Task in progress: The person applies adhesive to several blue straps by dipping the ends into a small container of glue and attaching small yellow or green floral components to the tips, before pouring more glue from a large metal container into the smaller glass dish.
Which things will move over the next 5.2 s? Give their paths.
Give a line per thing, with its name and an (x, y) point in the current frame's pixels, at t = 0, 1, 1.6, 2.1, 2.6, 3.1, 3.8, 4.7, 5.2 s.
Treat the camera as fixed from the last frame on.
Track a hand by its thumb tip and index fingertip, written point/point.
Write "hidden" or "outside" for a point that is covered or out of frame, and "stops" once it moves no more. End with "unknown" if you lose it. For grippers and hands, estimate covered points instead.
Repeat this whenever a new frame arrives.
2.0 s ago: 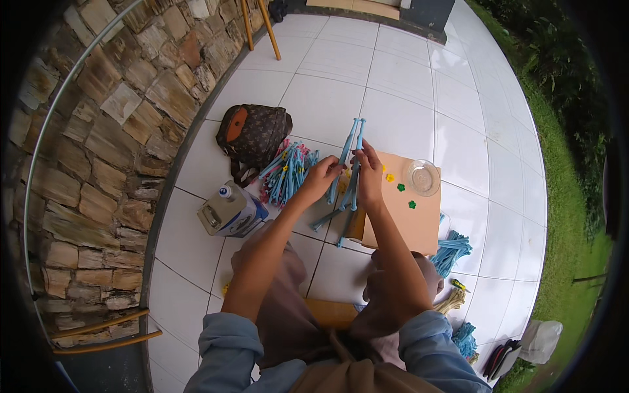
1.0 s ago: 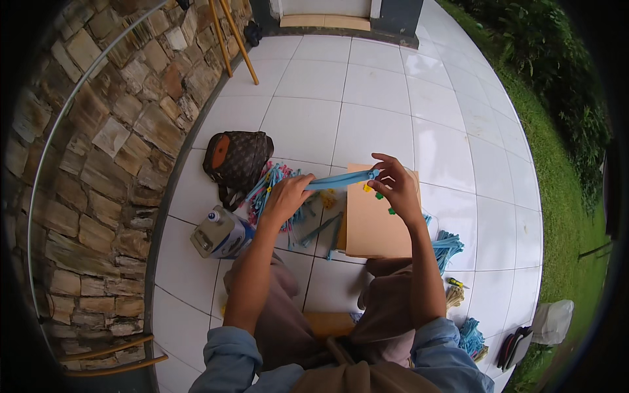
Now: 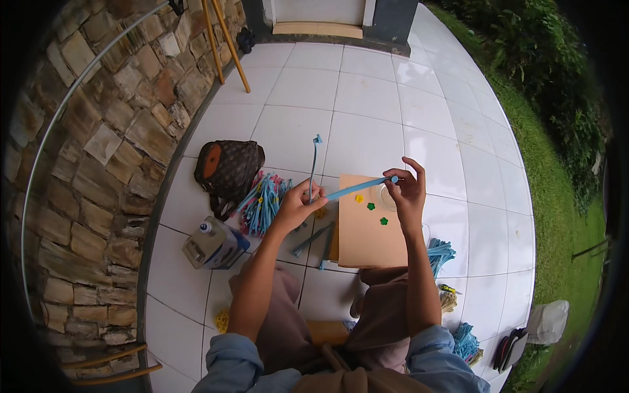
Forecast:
small yellow flower: (359, 198) (359, 198) (348, 195) (342, 192) (356, 185) (360, 178) (339, 181) stops
left hand: (325, 200)/(311, 198) (338, 192)/(333, 196) (335, 190)/(327, 195) (339, 192)/(320, 194) (329, 179)/(330, 179) (334, 186)/(333, 181) (334, 186)/(315, 193) stops
right hand: (388, 181)/(403, 159) (360, 205)/(362, 192) (351, 199)/(355, 189) (348, 201)/(355, 183) (358, 190)/(373, 179) (363, 181)/(379, 170) (345, 185)/(366, 176) (346, 183)/(370, 180) (345, 182)/(360, 177)

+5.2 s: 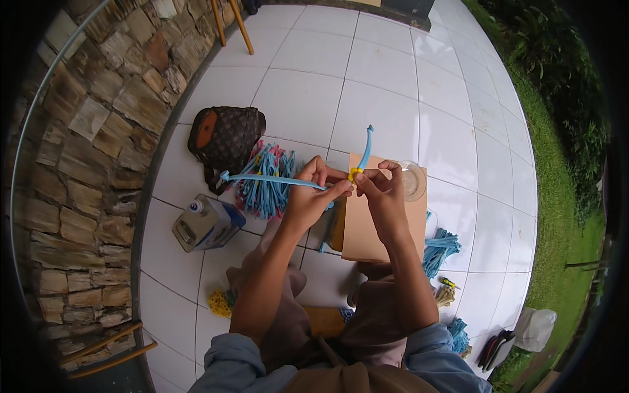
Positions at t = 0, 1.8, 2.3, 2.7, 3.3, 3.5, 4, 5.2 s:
pair of light blue straps: (339, 183) (288, 154) (330, 184) (319, 179) (319, 183) (333, 195) (342, 197) (360, 190)
small yellow flower: (356, 174) hidden hidden hidden hidden hidden hidden (341, 231)
left hand: (346, 180)/(323, 181) (293, 158)/(301, 147) (322, 192)/(316, 181) (322, 185)/(311, 184) (319, 163)/(327, 178) (337, 184)/(339, 197) (342, 194)/(347, 200) (370, 182)/(368, 194)
right hand: (361, 172)/(377, 165) (355, 175)/(351, 171) (375, 158)/(373, 149) (375, 165)/(367, 149) (401, 186)/(396, 158) (404, 192)/(401, 160) (406, 191)/(410, 164) (388, 214)/(395, 204)

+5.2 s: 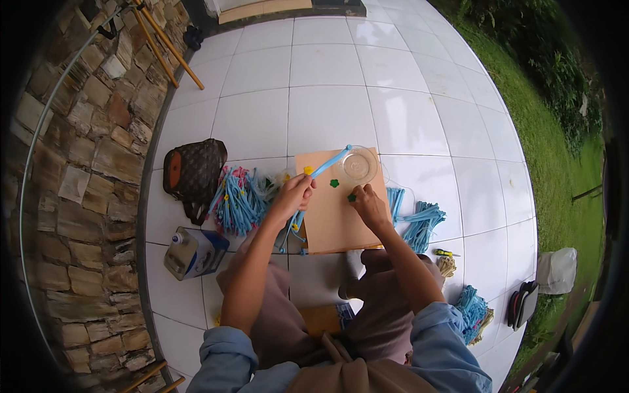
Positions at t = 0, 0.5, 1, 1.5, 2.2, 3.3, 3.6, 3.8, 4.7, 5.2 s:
pair of light blue straps: (304, 187) (293, 186) (281, 185) (266, 185) (275, 183) (283, 180) (281, 183) (279, 186) (286, 190) (289, 189)
small green flower: (352, 197) (340, 191) (309, 192) (304, 180) (281, 176) (289, 174) (289, 178) (286, 183) (292, 190) (297, 186)
left hand: (311, 176)/(313, 188) (311, 172)/(307, 183) (303, 186)/(289, 185) (266, 181)/(270, 196) (271, 186)/(277, 200) (279, 188)/(282, 199) (280, 188)/(283, 200) (276, 187)/(277, 203) (281, 190)/(283, 196) (283, 190)/(283, 204)
right hand: (353, 202)/(357, 190) (342, 195)/(345, 188) (312, 199)/(313, 187) (303, 185)/(308, 179) (280, 180)/(288, 177) (280, 181)/(303, 174) (305, 158)/(323, 153) (294, 177)/(298, 158) (284, 179)/(291, 179) (288, 189)/(294, 167)

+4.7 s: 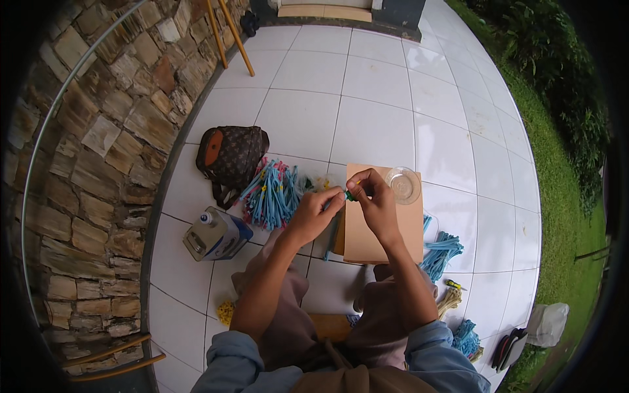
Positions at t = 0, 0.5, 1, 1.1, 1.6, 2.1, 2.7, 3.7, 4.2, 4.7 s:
pair of light blue straps: (346, 195) (350, 194) (335, 194) (328, 195) (269, 200) (258, 189) (259, 209) hidden hidden hidden
pair of light blue straps: hidden hidden hidden (320, 227) (320, 227) (320, 227) (320, 227) (318, 235) (313, 227) (340, 226)
small green flower: (351, 196) (356, 193) (348, 191) (339, 194) (272, 200) (269, 191) (260, 207) hidden hidden hidden
left hand: (343, 194)/(340, 200) (344, 194)/(339, 207) (341, 193)/(332, 193) (332, 194)/(323, 197) (260, 191)/(266, 199) (235, 199)/(226, 181) (255, 181)/(240, 168) (310, 244)/(313, 238) (305, 222)/(308, 213) (334, 227)/(331, 218)
right hand: (348, 184)/(352, 185) (350, 194)/(359, 174) (351, 179)/(357, 167) (347, 176)/(350, 163) (283, 207)/(275, 178) (289, 197)/(284, 170) (246, 217)/(254, 201) (318, 238)/(319, 234) (313, 223)/(309, 223) (377, 210)/(368, 200)

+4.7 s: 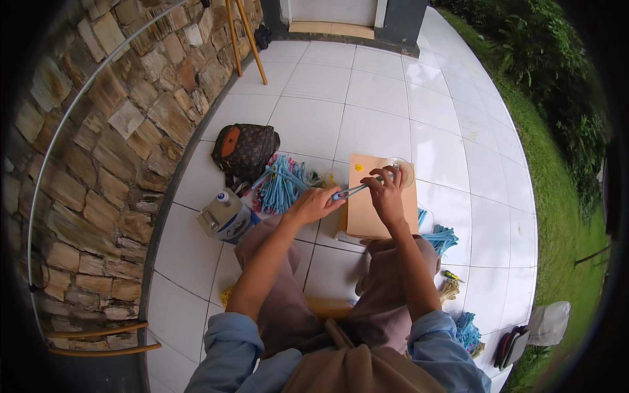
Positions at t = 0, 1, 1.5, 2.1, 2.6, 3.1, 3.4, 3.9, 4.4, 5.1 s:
pair of light blue straps: (344, 194) (317, 164) (315, 145) (320, 142) (328, 150) (322, 151) (321, 150) (322, 151) (317, 147) (324, 147)
small yellow flower: (359, 167) (359, 167) (359, 167) (359, 167) (359, 167) (359, 167) (359, 173) (341, 154) (339, 148) (360, 135)
left hand: (338, 200)/(335, 194) (308, 161)/(312, 163) (307, 148)/(313, 154) (324, 152)/(311, 154) (341, 160)/(330, 156) (330, 154)/(319, 159) (329, 150)/(319, 156) (338, 155)/(322, 156) (334, 153)/(318, 154) (334, 146)/(330, 146)
right hand: (374, 185)/(367, 176) (362, 148)/(358, 139) (367, 135)/(361, 127) (378, 137)/(373, 127) (392, 140)/(387, 133) (366, 179)/(366, 171) (358, 181)/(359, 170) (343, 165)/(343, 145) (342, 163)/(343, 147) (362, 145)/(367, 146)

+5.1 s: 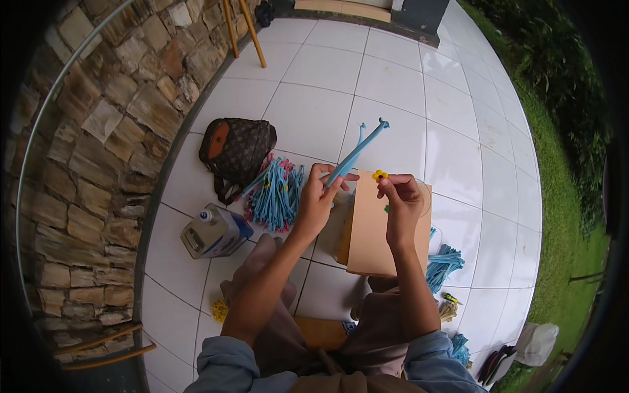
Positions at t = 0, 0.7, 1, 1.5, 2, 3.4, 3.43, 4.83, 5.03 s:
pair of light blue straps: (329, 184) (337, 187) (333, 187) (340, 189) (342, 191) (333, 189) (332, 189) (308, 197) (320, 200)
small yellow flower: (380, 176) (356, 176) (350, 176) (346, 174) (351, 176) (351, 180) (349, 179) hidden hidden
left hand: (342, 175)/(338, 172) (345, 185)/(329, 187) (343, 183)/(321, 195) (349, 186)/(328, 200) (350, 188)/(328, 201) (343, 189)/(318, 197) (342, 188)/(317, 196) (319, 195)/(318, 190) (324, 202)/(323, 198)
right hand: (380, 180)/(386, 180) (372, 180)/(373, 182) (369, 180)/(370, 182) (364, 180)/(364, 181) (363, 180)/(365, 182) (357, 180)/(353, 180) (356, 181)/(352, 179) (326, 210)/(330, 197) (348, 193)/(350, 178)

